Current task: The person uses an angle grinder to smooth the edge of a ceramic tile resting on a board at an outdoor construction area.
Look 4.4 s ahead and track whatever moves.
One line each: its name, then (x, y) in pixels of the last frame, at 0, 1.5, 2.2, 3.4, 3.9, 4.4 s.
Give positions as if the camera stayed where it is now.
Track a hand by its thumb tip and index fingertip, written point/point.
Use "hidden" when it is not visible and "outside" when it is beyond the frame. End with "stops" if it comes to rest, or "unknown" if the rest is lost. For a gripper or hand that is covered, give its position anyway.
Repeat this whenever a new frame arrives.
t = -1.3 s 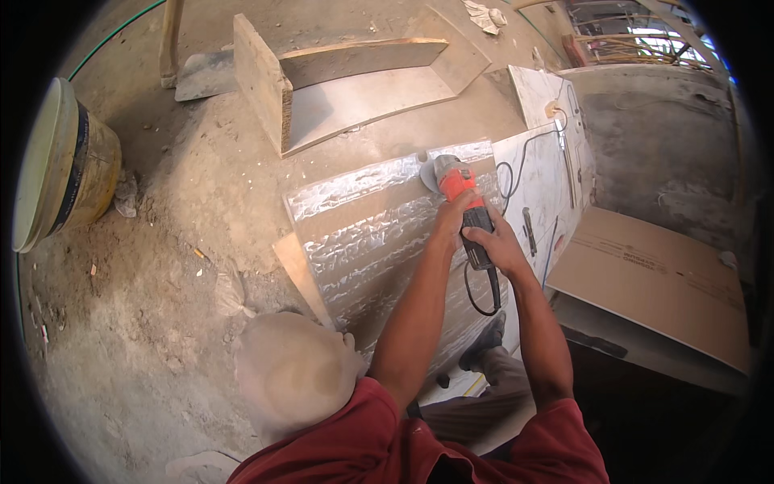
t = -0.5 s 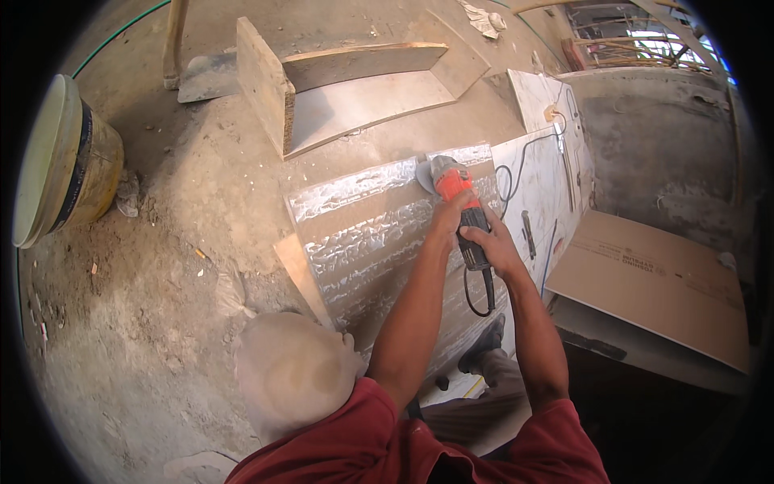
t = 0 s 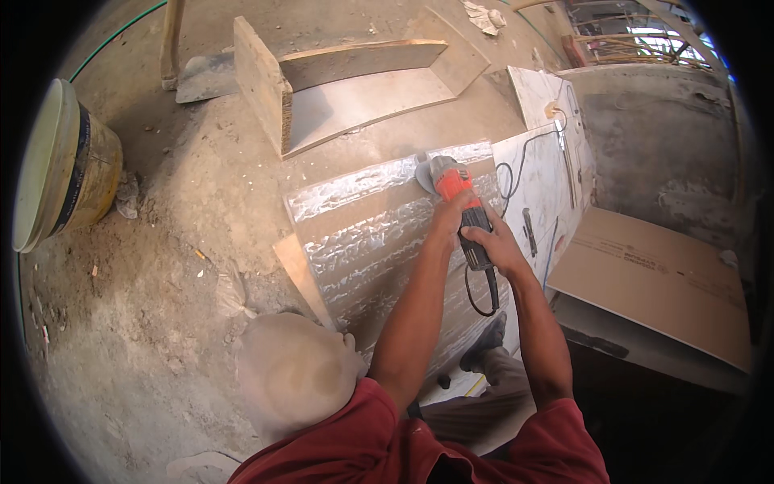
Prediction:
right hand: (467, 231)/(471, 202) (470, 226)/(479, 195) (469, 226)/(478, 192) (470, 228)/(480, 197) (465, 225)/(473, 196) (473, 229)/(485, 195)

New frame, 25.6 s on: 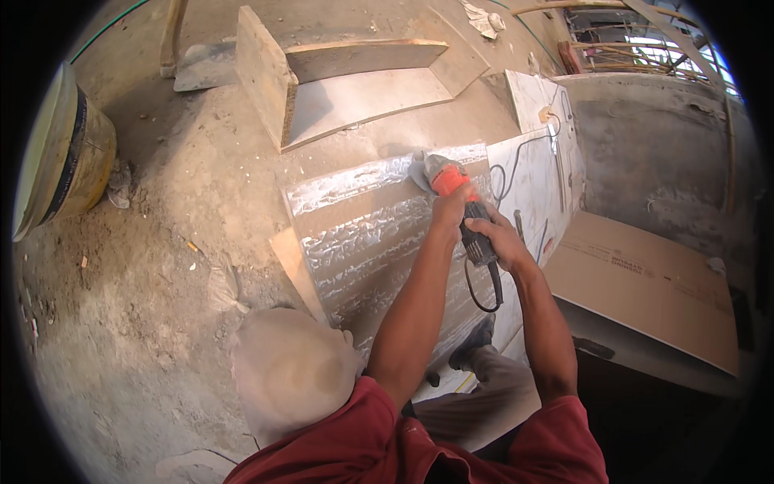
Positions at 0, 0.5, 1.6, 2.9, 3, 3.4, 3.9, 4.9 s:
right hand: (472, 223)/(470, 201) (471, 219)/(476, 192) (471, 220)/(472, 196) (474, 220)/(471, 199) (475, 220)/(470, 201) (467, 228)/(470, 205) (456, 227)/(460, 205) (452, 230)/(465, 201)

